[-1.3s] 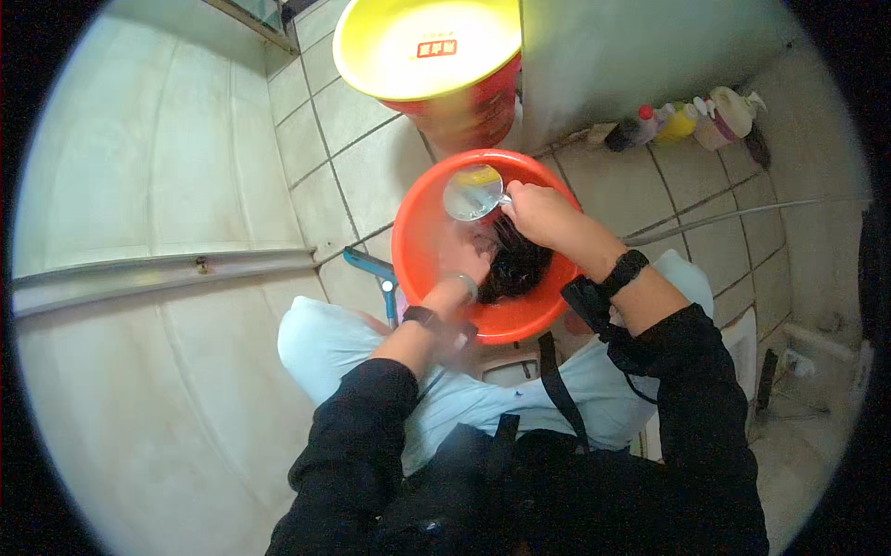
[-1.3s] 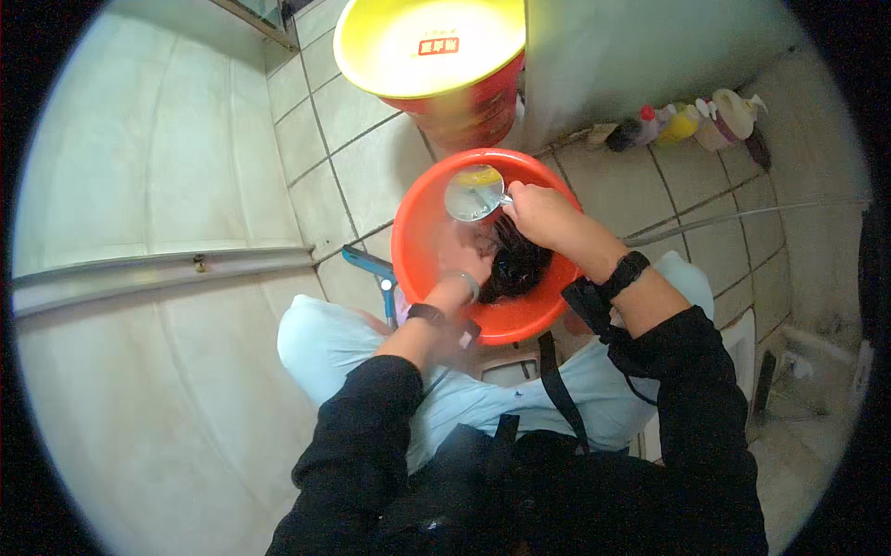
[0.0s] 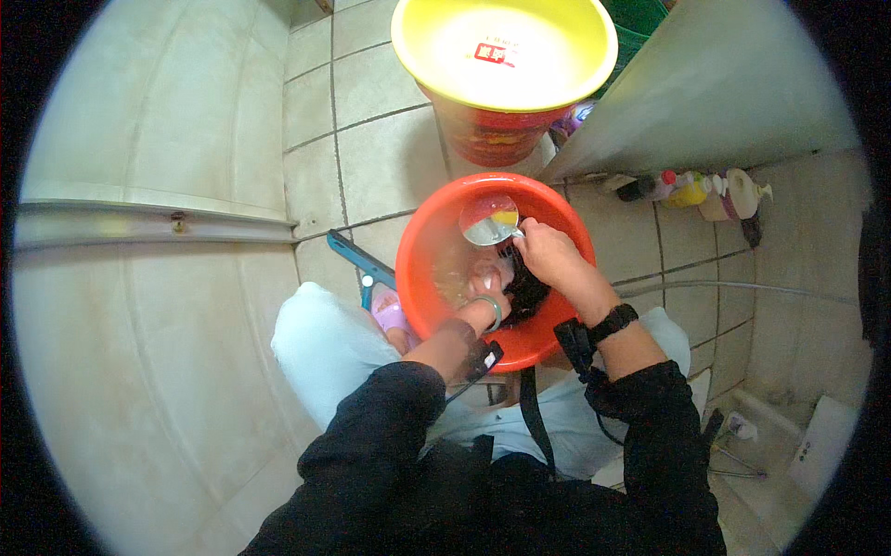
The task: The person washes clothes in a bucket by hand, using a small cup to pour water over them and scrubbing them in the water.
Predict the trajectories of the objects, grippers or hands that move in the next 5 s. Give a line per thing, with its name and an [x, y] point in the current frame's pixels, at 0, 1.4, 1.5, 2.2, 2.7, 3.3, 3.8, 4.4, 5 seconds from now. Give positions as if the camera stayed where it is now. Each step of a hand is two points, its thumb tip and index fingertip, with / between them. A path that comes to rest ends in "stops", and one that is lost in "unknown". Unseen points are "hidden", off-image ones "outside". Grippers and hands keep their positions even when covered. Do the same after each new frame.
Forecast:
chrome handheld shower head: [490, 221] [493, 231] [484, 227] [484, 243] hidden hidden hidden hidden hidden
white garment with dark print: [489, 272] [496, 267] [487, 265] [489, 281] [507, 261] [487, 246] [499, 278] [497, 258] [485, 241]
left hand: [509, 299]/[497, 268] [506, 272]/[500, 259] [497, 274]/[491, 263] [474, 273]/[471, 263] [486, 248]/[488, 217] [478, 201]/[511, 217] [502, 266]/[513, 259] [459, 230]/[461, 222] [427, 187]/[439, 193]
right hand: [521, 240]/[532, 236] [516, 244]/[525, 238] [509, 241]/[514, 234] [499, 237]/[496, 222] [506, 248]/[511, 234] [509, 248]/[511, 228] [500, 246]/[512, 241] [533, 255]/[533, 235] [551, 232]/[535, 242]

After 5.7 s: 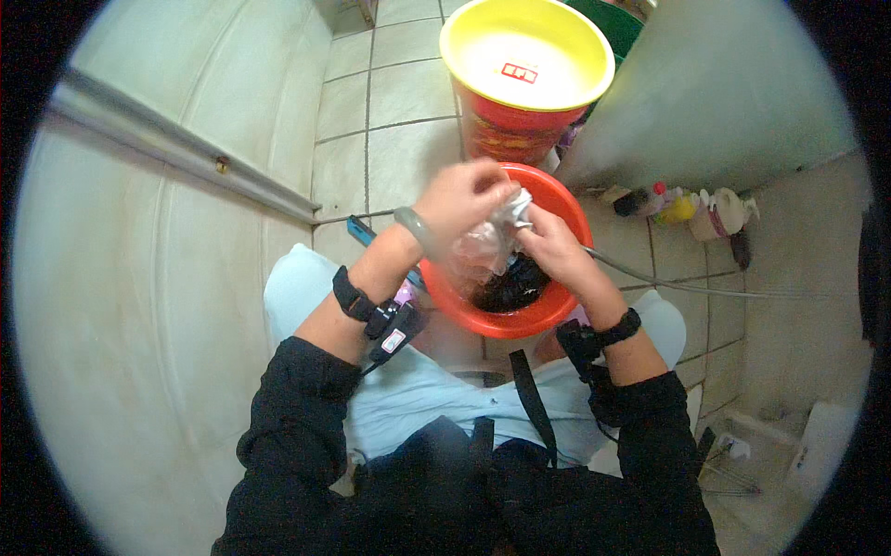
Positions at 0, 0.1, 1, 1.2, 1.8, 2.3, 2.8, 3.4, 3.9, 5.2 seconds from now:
white garment with dark print: [494, 234] [493, 226] [503, 285] [502, 280] [497, 257] [488, 214] hidden hidden [485, 237] [507, 257]
left hand: [513, 188]/[513, 189] [483, 147]/[483, 147] [482, 155]/[482, 152] [463, 149]/[465, 145] [462, 127]/[469, 128] [443, 138]/[447, 138] [437, 147]/[433, 142] [438, 164]/[441, 160] [454, 179]/[454, 173] [465, 215]/[468, 197]
right hand: [511, 231]/[505, 208] [520, 223]/[509, 206] [499, 287]/[493, 275] [487, 286]/[485, 277] [495, 262]/[490, 262] [533, 210]/[539, 186] [479, 281]/[480, 275] [473, 279]/[476, 278] [552, 205]/[537, 211] [510, 245]/[504, 241]

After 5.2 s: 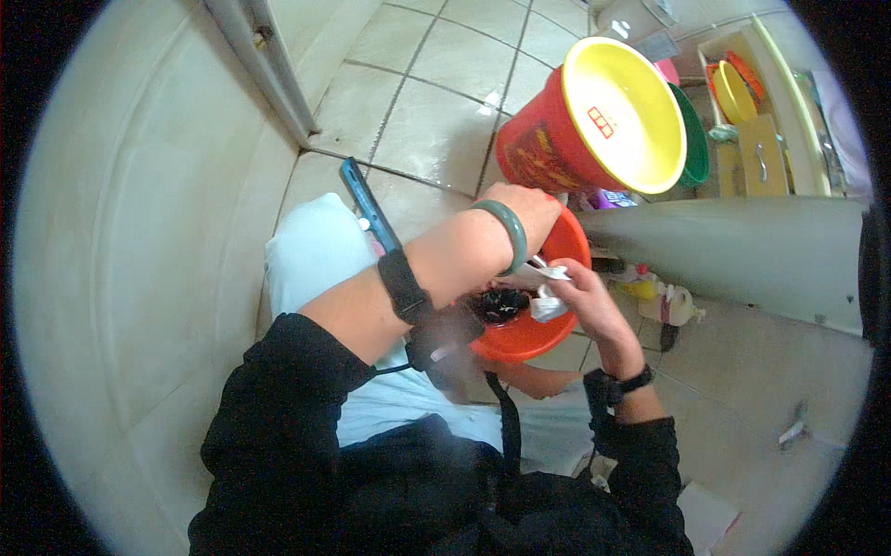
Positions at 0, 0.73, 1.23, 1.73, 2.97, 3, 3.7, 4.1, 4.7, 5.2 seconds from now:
white garment with dark print: [540, 289] [593, 297] [494, 281] hidden hidden hidden [606, 274] [556, 280] [508, 262] [544, 290]
left hand: [532, 240]/[539, 221] [619, 295]/[626, 284] [597, 178]/[597, 173] [596, 196]/[596, 195] [583, 199]/[583, 195] [583, 199]/[583, 196] [542, 287]/[560, 265] [570, 245]/[576, 255] [513, 239]/[518, 249] [583, 252]/[569, 268]
right hand: [549, 281]/[542, 272] [596, 304]/[621, 253] [509, 298]/[499, 278] [459, 268]/[454, 260] [470, 286]/[458, 276] [467, 282]/[456, 273] [653, 280]/[648, 270] [577, 289]/[572, 281] [536, 234]/[540, 239] [539, 302]/[585, 249]

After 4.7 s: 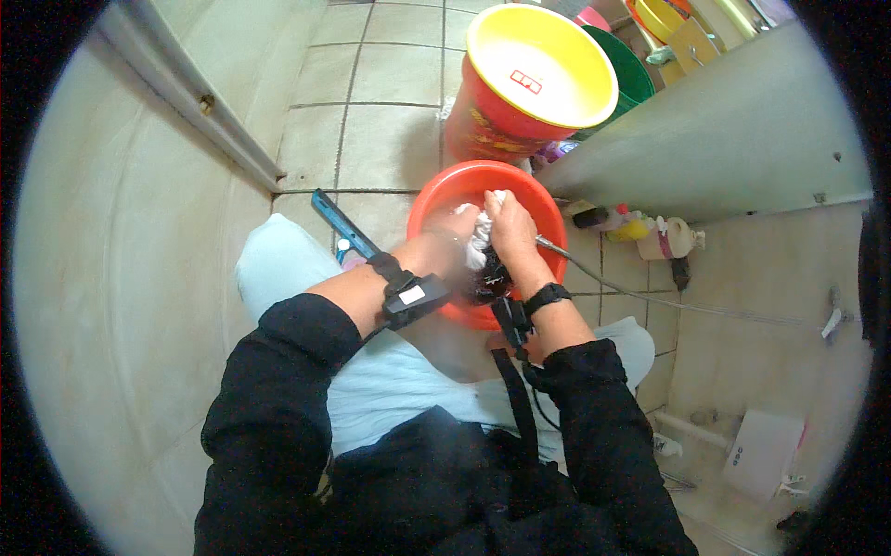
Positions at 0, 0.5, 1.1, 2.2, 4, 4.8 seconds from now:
white garment with dark print: [479, 234] [507, 239] [461, 287] [485, 232] [482, 255] [464, 256]
left hand: [479, 212]/[488, 220] [527, 189]/[526, 213] [492, 166]/[473, 148] [493, 224]/[497, 231] [481, 221]/[490, 226] [461, 197]/[461, 207]
right hand: [492, 197]/[501, 202] [506, 252]/[534, 189] [452, 269]/[452, 255] [488, 220]/[493, 217] [509, 245]/[515, 235] [443, 272]/[441, 275]

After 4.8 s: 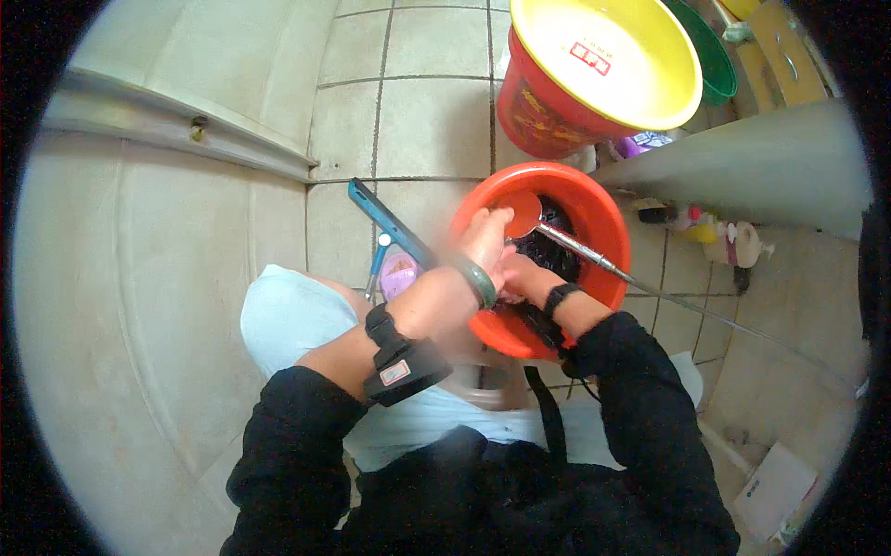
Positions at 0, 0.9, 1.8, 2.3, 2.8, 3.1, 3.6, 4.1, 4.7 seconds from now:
white garment with dark print: [508, 267] [532, 274] [516, 275] [541, 272] [543, 273] [544, 274] [573, 280] [608, 288] [576, 214]
left hand: [503, 210]/[505, 216] [528, 247]/[530, 249] [529, 131]/[511, 115] [564, 131]/[566, 130] [546, 122]/[547, 120] [545, 125]/[548, 127] [586, 120]/[594, 121] [654, 262]/[635, 221] [543, 217]/[559, 192]
right hand: [487, 277]/[484, 277] [558, 273]/[559, 246] [526, 287]/[516, 254] [547, 291]/[530, 257] [512, 262]/[509, 256] [562, 301]/[559, 266] [533, 275]/[527, 261] [619, 291]/[613, 251] [604, 238]/[611, 214]

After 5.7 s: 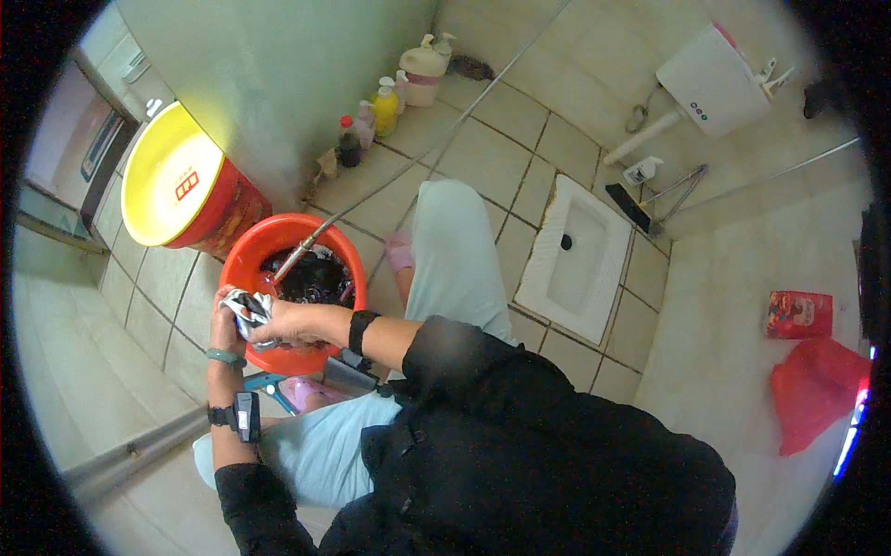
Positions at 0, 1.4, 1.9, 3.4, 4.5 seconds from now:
white garment with dark print: [249, 314] [256, 312] [261, 285] [164, 225] [164, 225]
left hand: [241, 301]/[239, 287] [260, 295]/[266, 297] [254, 279]/[255, 275] [188, 270]/[191, 265] [182, 269]/[185, 260]
right hand: [255, 336]/[257, 326] [260, 343]/[260, 328] [259, 330]/[252, 312] [298, 330]/[297, 325] [345, 326]/[328, 308]

